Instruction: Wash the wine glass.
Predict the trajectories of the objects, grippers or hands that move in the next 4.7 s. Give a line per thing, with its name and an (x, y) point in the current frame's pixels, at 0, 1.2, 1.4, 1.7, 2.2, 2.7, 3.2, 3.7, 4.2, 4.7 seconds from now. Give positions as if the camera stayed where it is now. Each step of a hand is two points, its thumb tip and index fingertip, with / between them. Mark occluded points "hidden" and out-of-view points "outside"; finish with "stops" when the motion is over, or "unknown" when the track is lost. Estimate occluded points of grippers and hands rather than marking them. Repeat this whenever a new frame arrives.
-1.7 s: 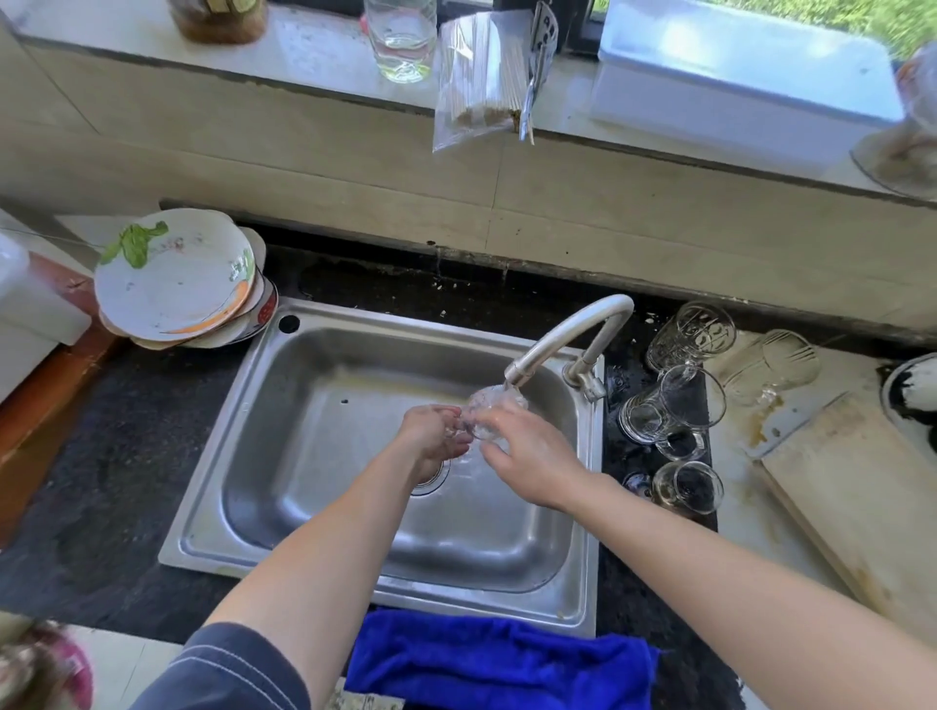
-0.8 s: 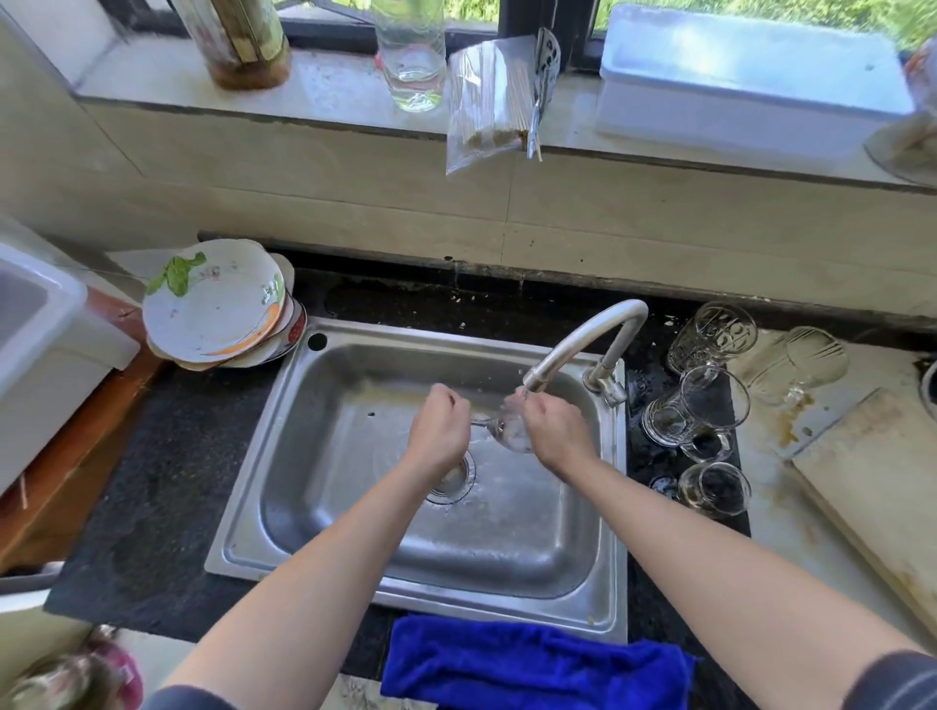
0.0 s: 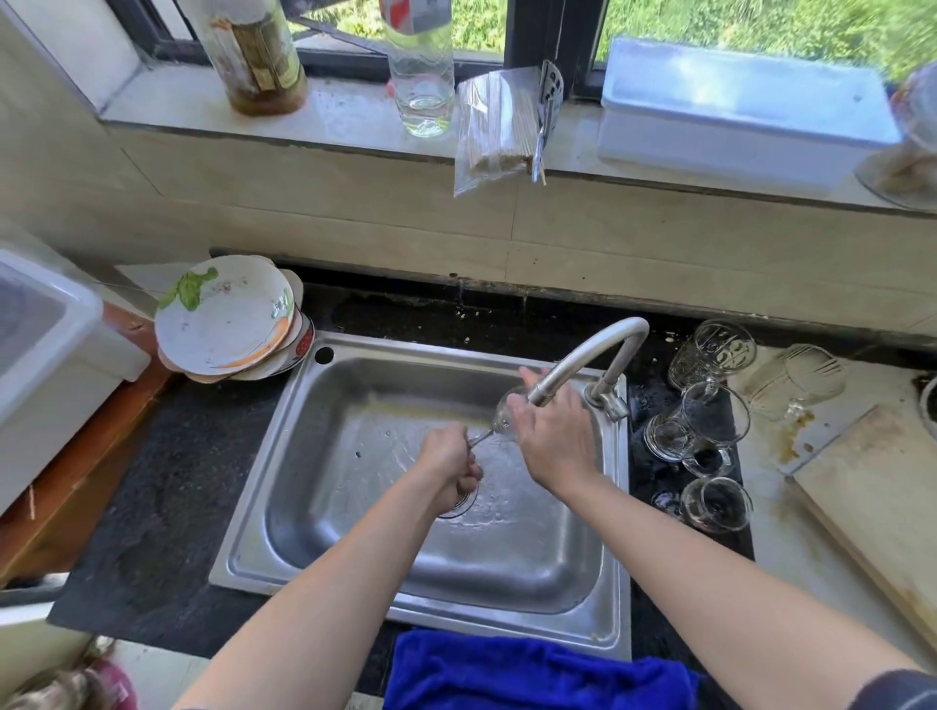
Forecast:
clear stemmed wine glass: (502, 420) (509, 421) (515, 431) (521, 442) (512, 443) (511, 437) (542, 423) (565, 439) (579, 438) (587, 462)
left hand: (459, 439)/(465, 443) (465, 433)/(464, 443) (455, 430)/(456, 439) (461, 417)/(458, 438) (451, 410)/(450, 432) (467, 411)/(465, 427) (520, 410)/(498, 416) (520, 412)/(521, 420) (543, 428)/(529, 410) (555, 423)/(559, 407)
right hand: (511, 395)/(519, 370) (574, 372)/(523, 385) (536, 383)/(517, 400) (526, 415)/(532, 434) (508, 405)/(523, 442) (500, 454)/(491, 426) (541, 447)/(553, 400) (561, 465)/(563, 413) (590, 425)/(599, 419) (607, 447)/(588, 472)

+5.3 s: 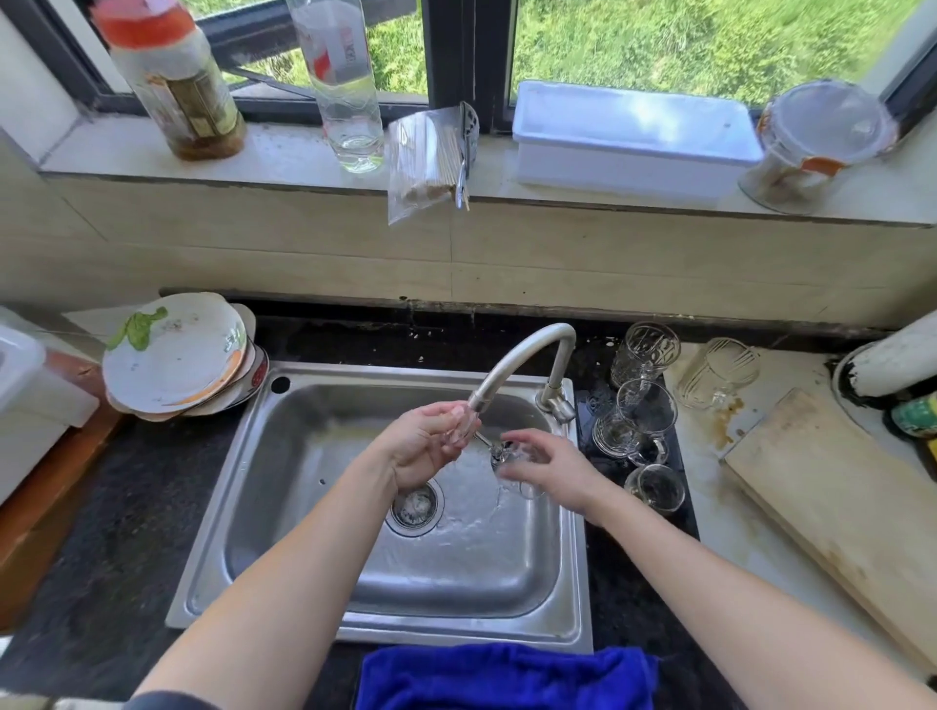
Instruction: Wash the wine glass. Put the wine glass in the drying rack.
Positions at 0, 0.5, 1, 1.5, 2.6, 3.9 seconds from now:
clear stemmed wine glass: (507, 458) (464, 443) (488, 448) (843, 612) hidden hidden
left hand: (465, 415)/(474, 410) (387, 423)/(392, 419) (412, 468)/(418, 473) (671, 543)/(667, 542) unknown
right hand: (495, 466)/(498, 437) (451, 426)/(452, 457) (474, 433)/(473, 455) (832, 558)/(804, 589) unknown

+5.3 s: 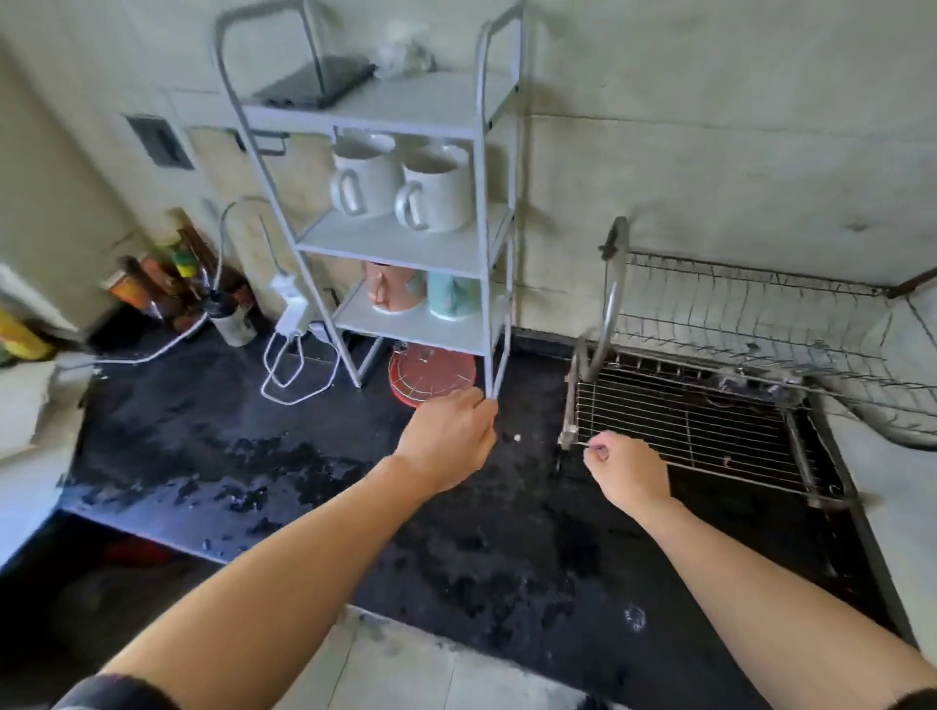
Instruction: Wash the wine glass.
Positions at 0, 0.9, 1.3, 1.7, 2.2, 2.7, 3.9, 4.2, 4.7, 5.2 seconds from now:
left hand: (485, 423)/(474, 431) outside outside outside outside outside outside outside outside outside
right hand: (588, 448)/(588, 447) (20, 425)/(33, 416) outside outside outside outside outside outside outside outside

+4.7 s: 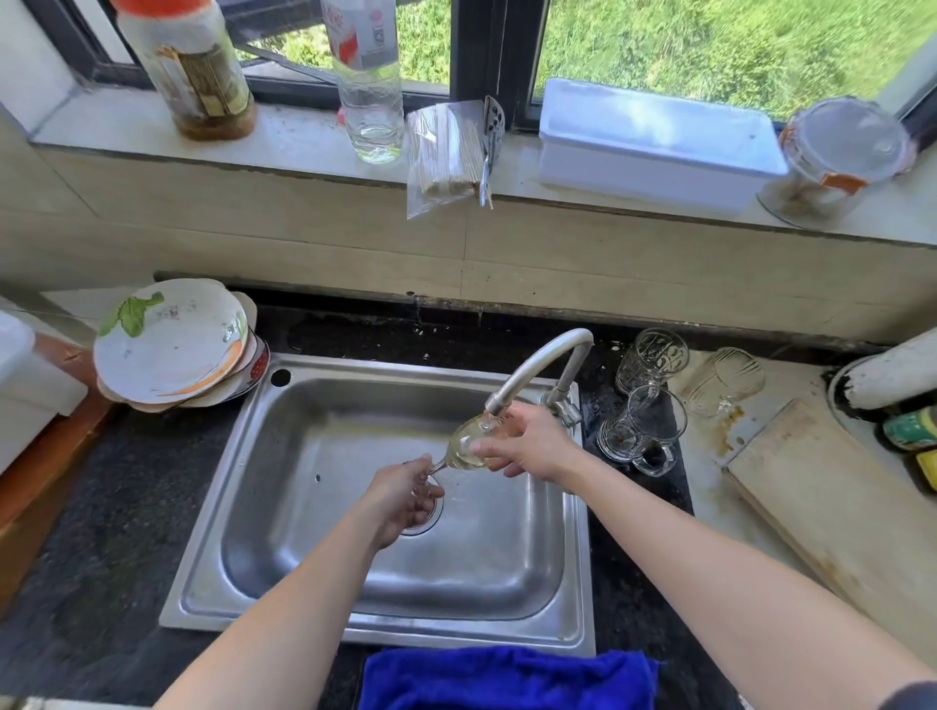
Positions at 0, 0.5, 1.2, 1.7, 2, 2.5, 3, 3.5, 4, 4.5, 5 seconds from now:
clear stemmed wine glass: (471, 445) (455, 426) (479, 437) (469, 438) (462, 445) (460, 441) (472, 438) (476, 439) (467, 443) (484, 421) (459, 446)
left hand: (432, 460)/(434, 473) (418, 397)/(408, 402) (458, 422)/(467, 417) (452, 425)/(459, 422) (440, 431)/(448, 432) (433, 447)/(445, 451) (439, 432)/(441, 430) (432, 437)/(443, 438) (426, 452)/(433, 453) (429, 431)/(431, 440) (414, 411)/(406, 420)
right hand: (468, 447)/(481, 415) (467, 438)/(477, 428) (487, 468)/(474, 441) (477, 463)/(466, 434) (481, 470)/(465, 450) (468, 472)/(453, 426) (467, 426)/(458, 431) (479, 465)/(457, 445) (488, 474)/(471, 455) (475, 423)/(509, 398) (465, 413)/(473, 442)

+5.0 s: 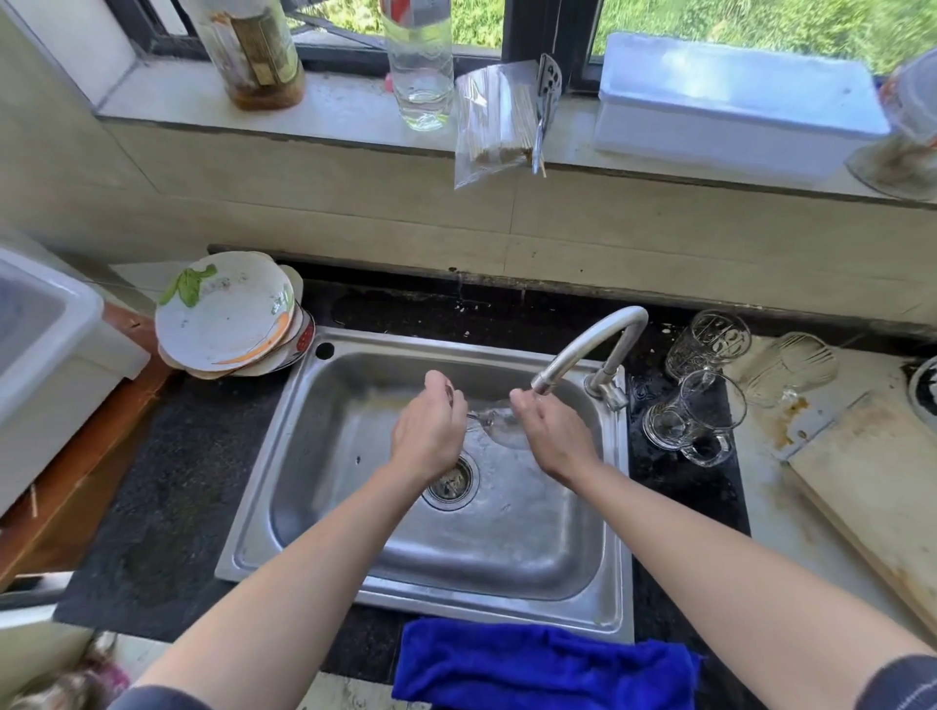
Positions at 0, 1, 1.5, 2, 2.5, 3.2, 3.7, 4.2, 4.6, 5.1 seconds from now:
clear stemmed wine glass: (499, 425) (522, 435) (521, 423) (524, 395) (527, 397) (512, 406) (548, 412) (559, 439) (573, 428) (578, 430)
left hand: (457, 387)/(449, 396) (468, 395)/(464, 405) (467, 393)/(468, 404) (468, 385)/(468, 394) (491, 412)/(480, 426) (468, 425)/(467, 430) (519, 402)/(518, 414) (538, 407)/(530, 403) (522, 394)/(537, 413) (543, 415)/(539, 393)
right hand: (509, 391)/(515, 422) (523, 398)/(531, 434) (516, 396)/(503, 426) (578, 363)/(539, 368) (596, 352)/(548, 367) (505, 389)/(513, 384) (546, 426)/(562, 385) (554, 469)/(568, 428) (561, 431)/(581, 400) (583, 416)/(593, 412)

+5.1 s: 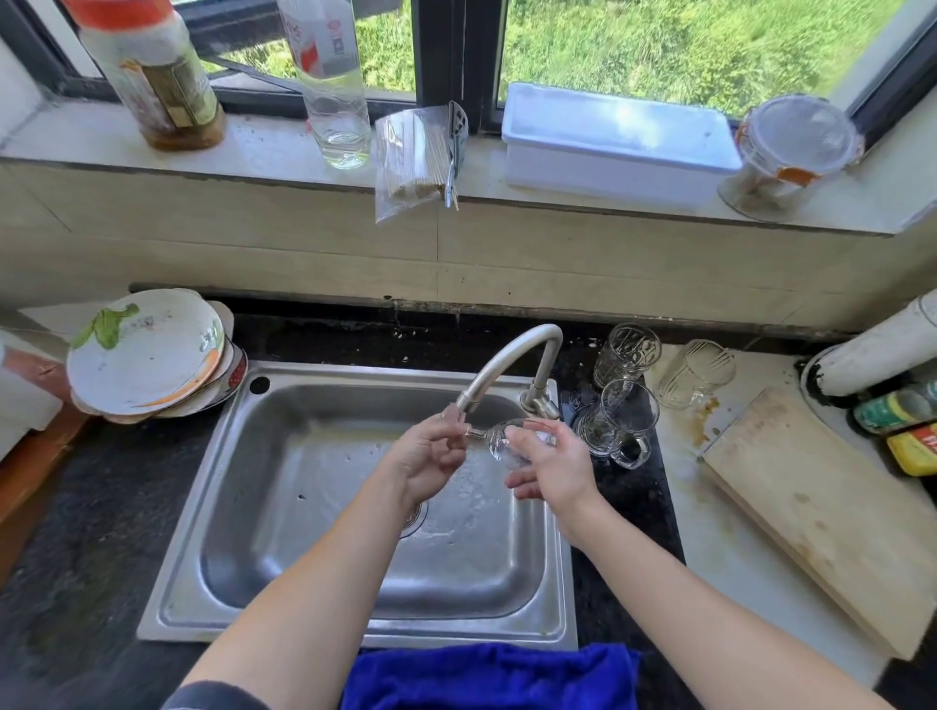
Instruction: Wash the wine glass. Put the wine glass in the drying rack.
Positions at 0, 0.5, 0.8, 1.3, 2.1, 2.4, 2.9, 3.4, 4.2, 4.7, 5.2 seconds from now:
clear stemmed wine glass: (507, 444) (499, 466) (491, 472) (461, 456) (559, 465) (802, 573) outside hidden hidden hidden hidden
left hand: (474, 432)/(470, 412) (485, 421)/(496, 418) (468, 422)/(475, 425) (400, 411)/(400, 405) (466, 453)/(471, 456) (681, 515)/(675, 515) outside outside unknown
right hand: (508, 430)/(520, 425) (507, 461)/(488, 490) (500, 462)/(490, 489) (445, 451)/(452, 468) (545, 459)/(557, 485) (788, 549)/(786, 581) outside unknown

